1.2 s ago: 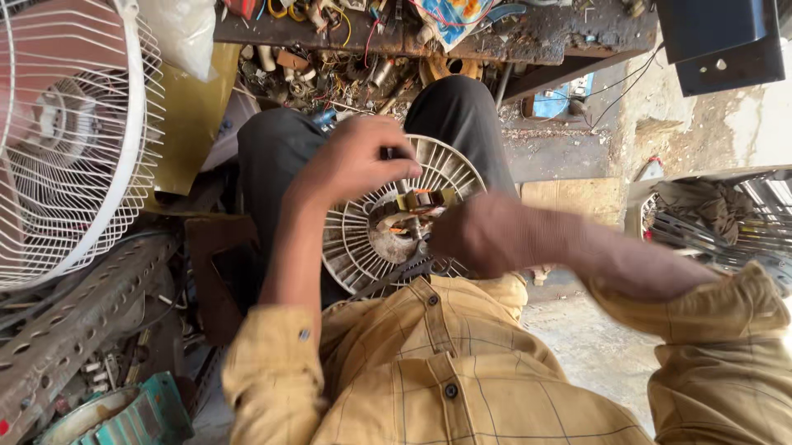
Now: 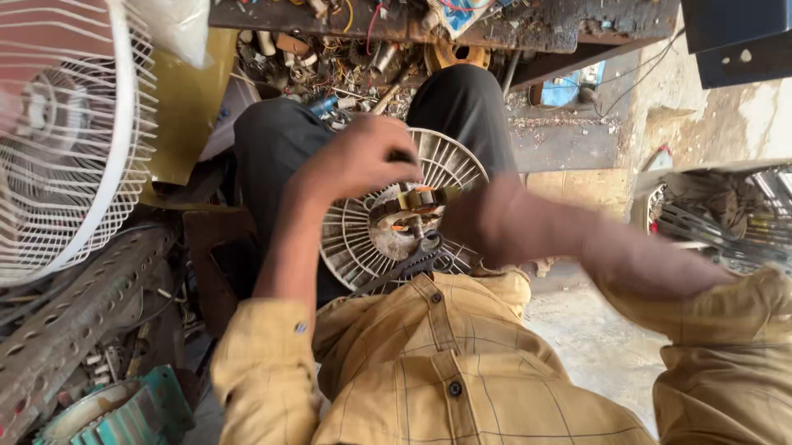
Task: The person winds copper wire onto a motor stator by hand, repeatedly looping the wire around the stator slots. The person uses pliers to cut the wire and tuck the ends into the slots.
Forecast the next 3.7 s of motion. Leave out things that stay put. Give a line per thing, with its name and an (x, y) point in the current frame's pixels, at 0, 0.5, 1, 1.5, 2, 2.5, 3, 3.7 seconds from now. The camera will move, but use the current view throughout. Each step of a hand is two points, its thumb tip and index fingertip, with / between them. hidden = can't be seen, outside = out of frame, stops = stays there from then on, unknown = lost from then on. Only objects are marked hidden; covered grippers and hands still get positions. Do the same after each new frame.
motor stator on round white fan grille: (413, 203) (420, 201) (421, 199) (424, 207) (428, 208) (423, 204) (413, 200) (429, 197)
thin copper wire: (445, 222) (460, 143) (427, 133) (411, 163) (410, 163) (414, 146) (450, 191) (449, 135)
left hand: (432, 169)/(421, 162) (433, 162)/(420, 156) (401, 181)/(391, 180) (419, 239)/(411, 227) (422, 229)/(414, 214) (407, 172)/(400, 167) (424, 174)/(417, 169) (429, 170)/(418, 167)
right hand: (467, 222)/(461, 216) (465, 170)/(456, 169) (437, 138)/(434, 134) (418, 174)/(418, 168) (411, 165)/(415, 153) (416, 151)/(420, 142) (458, 216)/(459, 213) (451, 146)/(451, 138)

